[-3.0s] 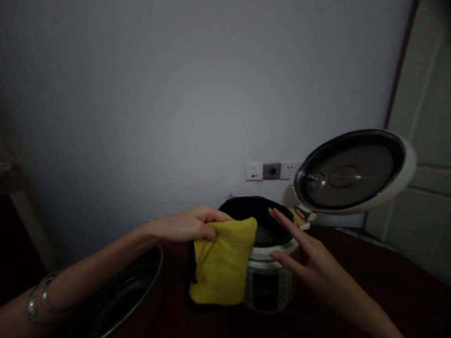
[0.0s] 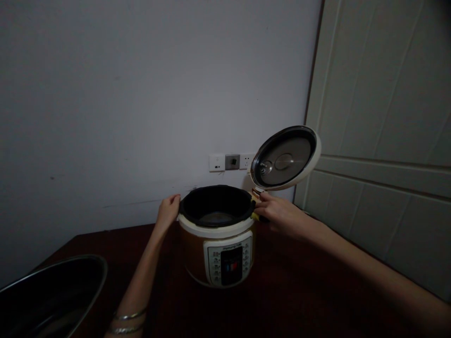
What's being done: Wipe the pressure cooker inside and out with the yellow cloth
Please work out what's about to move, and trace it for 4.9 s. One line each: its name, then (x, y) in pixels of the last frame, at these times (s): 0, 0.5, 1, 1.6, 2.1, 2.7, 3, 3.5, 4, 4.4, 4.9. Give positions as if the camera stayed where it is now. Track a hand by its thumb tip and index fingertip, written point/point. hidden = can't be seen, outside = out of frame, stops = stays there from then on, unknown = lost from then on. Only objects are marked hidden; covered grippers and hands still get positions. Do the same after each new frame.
yellow cloth with black trim: (256, 215) (218, 234) (207, 226) (207, 242) (260, 223) (256, 199) (258, 210) (217, 232) (206, 222) (206, 242) (247, 203)
right hand: (271, 214)/(260, 218) (238, 237)/(215, 229) (169, 225)/(169, 224) (215, 243)/(206, 239) (272, 227)/(257, 220) (268, 204)/(254, 196) (273, 219)/(256, 217) (225, 233)/(215, 224) (171, 227)/(168, 226) (220, 245)/(202, 238) (246, 205)/(238, 197)

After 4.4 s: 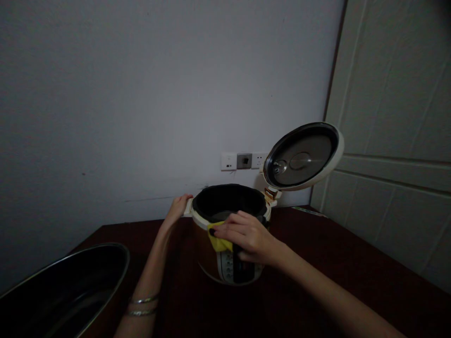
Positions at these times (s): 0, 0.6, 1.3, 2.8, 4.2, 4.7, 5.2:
yellow cloth with black trim: (219, 238) (261, 202) (202, 195) (260, 197) (267, 231) (260, 245) (255, 250)
left hand: (190, 196)/(195, 200) (190, 196)/(195, 200) (183, 192)/(192, 199) (187, 193)/(194, 203) (208, 225)/(201, 238) (227, 251)/(219, 262) (213, 235)/(212, 252)
right hand: (232, 243)/(215, 234) (260, 204)/(251, 195) (199, 193)/(195, 193) (268, 205)/(255, 195) (268, 237)/(262, 220) (263, 248)/(255, 234) (262, 256)/(250, 244)

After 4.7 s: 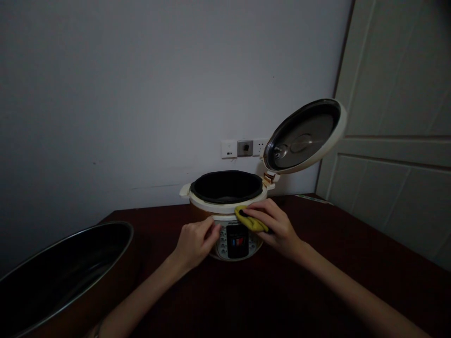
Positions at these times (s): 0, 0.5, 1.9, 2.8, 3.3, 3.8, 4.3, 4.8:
yellow cloth with black trim: (250, 221) (245, 226) (237, 227) (230, 229) (258, 207) (275, 208) (272, 208) (261, 217)
left hand: (219, 227)/(213, 237) (207, 213)/(206, 229) (215, 221)/(207, 234) (215, 221)/(208, 234) (214, 221)/(206, 235) stops
right hand: (254, 224)/(245, 210) (252, 231)/(241, 220) (241, 231)/(231, 225) (234, 235)/(224, 228) (263, 210)/(247, 202) (275, 206)/(261, 199) (271, 195)/(268, 191) (264, 216)/(252, 207)

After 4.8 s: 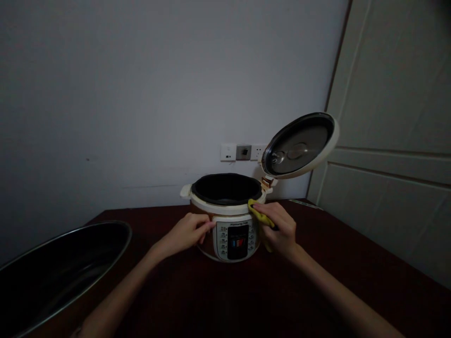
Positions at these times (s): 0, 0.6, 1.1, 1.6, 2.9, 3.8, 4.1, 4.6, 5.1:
yellow cloth with black trim: (261, 219) (185, 214) (196, 216) (184, 211) (251, 212) (226, 235) (239, 232) (230, 230) (269, 235)
left hand: (214, 223)/(205, 236) (182, 192)/(184, 197) (183, 189)/(186, 193) (184, 192)/(187, 190) (184, 191)/(187, 190) (184, 190)/(187, 190) (185, 190)/(187, 192) (184, 190)/(188, 193) (206, 198)/(207, 190)
right hand: (264, 218)/(253, 209) (188, 212)/(187, 213) (194, 228)/(195, 227) (191, 207)/(189, 207) (256, 214)/(242, 207) (226, 240)/(217, 235) (245, 235)/(233, 227) (235, 234)/(223, 229) (267, 227)/(263, 214)

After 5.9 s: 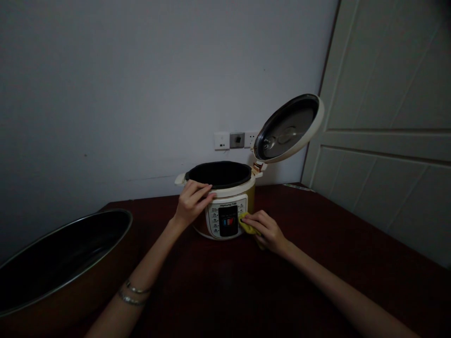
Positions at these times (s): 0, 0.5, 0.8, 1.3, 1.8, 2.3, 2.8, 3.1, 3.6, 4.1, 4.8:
yellow cloth with black trim: (247, 224) (254, 206) (255, 234) (253, 226) (253, 208) (225, 230) (216, 234) (208, 219) (205, 236) (203, 230) (205, 233)
left hand: (212, 194)/(214, 187) (214, 199)/(214, 187) (209, 200)/(215, 187) (207, 201)/(215, 187) (211, 202)/(215, 188) (207, 193)/(214, 189) (200, 193)/(215, 188) (197, 194)/(216, 188) stops
right hand: (253, 229)/(242, 220) (254, 202)/(246, 195) (250, 222)/(250, 219) (250, 215)/(251, 213) (252, 200)/(250, 197) (229, 232)/(221, 228) (215, 240)/(212, 236) (209, 225)/(205, 221) (204, 233)/(203, 230) stops

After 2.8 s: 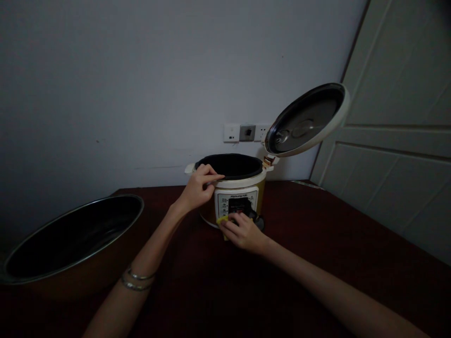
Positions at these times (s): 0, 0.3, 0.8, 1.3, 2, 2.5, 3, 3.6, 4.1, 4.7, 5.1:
yellow cloth with black trim: (224, 223) (217, 209) (213, 225) (211, 219) (214, 222) (237, 227) (239, 240) (242, 223) (235, 208) (237, 215) (240, 198)
left hand: (211, 183)/(227, 179) (208, 183)/(227, 178) (207, 185)/(227, 179) (207, 185)/(227, 179) (207, 184)/(227, 179) (214, 200)/(235, 178) (242, 252)/(243, 220) (226, 226)/(234, 213) (229, 223)/(239, 219) (234, 229)/(242, 223) (238, 214)/(245, 208)
right hand: (224, 229)/(221, 226) (219, 214)/(215, 211) (213, 222)/(211, 219) (214, 217)/(210, 215) (214, 220)/(210, 217) (244, 226)/(236, 222) (243, 235)/(233, 229) (259, 226)/(251, 217) (251, 220)/(241, 215) (256, 224)/(245, 219) (258, 209)/(248, 205)

